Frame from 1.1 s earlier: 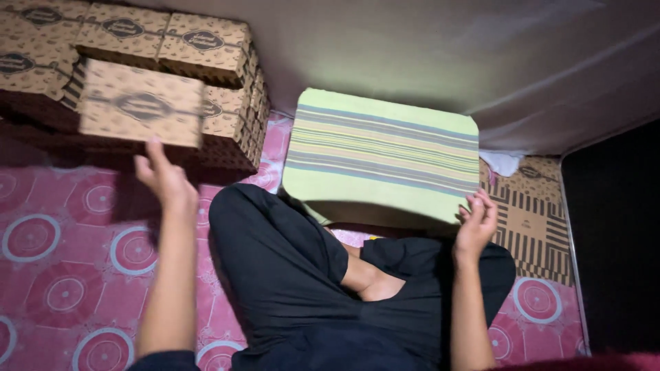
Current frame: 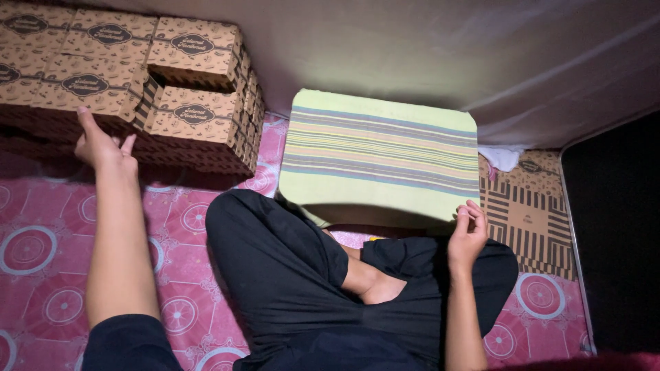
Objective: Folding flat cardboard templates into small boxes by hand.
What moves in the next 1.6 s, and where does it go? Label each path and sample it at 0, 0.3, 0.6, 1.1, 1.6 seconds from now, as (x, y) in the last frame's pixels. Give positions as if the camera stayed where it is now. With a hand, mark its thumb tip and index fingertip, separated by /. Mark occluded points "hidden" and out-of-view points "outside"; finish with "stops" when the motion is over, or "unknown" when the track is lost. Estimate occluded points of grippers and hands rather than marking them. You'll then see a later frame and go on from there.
folded brown patterned cardboard box: (88, 90) (88, 89) (104, 93) (104, 93) hidden
left hand: (79, 111)/(99, 119) (80, 110)/(98, 120) (103, 125)/(101, 132) (318, 167)/(321, 158) (330, 169)/(332, 165)
right hand: (462, 212)/(461, 209) (461, 213)/(459, 209) (462, 211)/(461, 207) (467, 197)/(472, 187) (490, 217)/(499, 202)

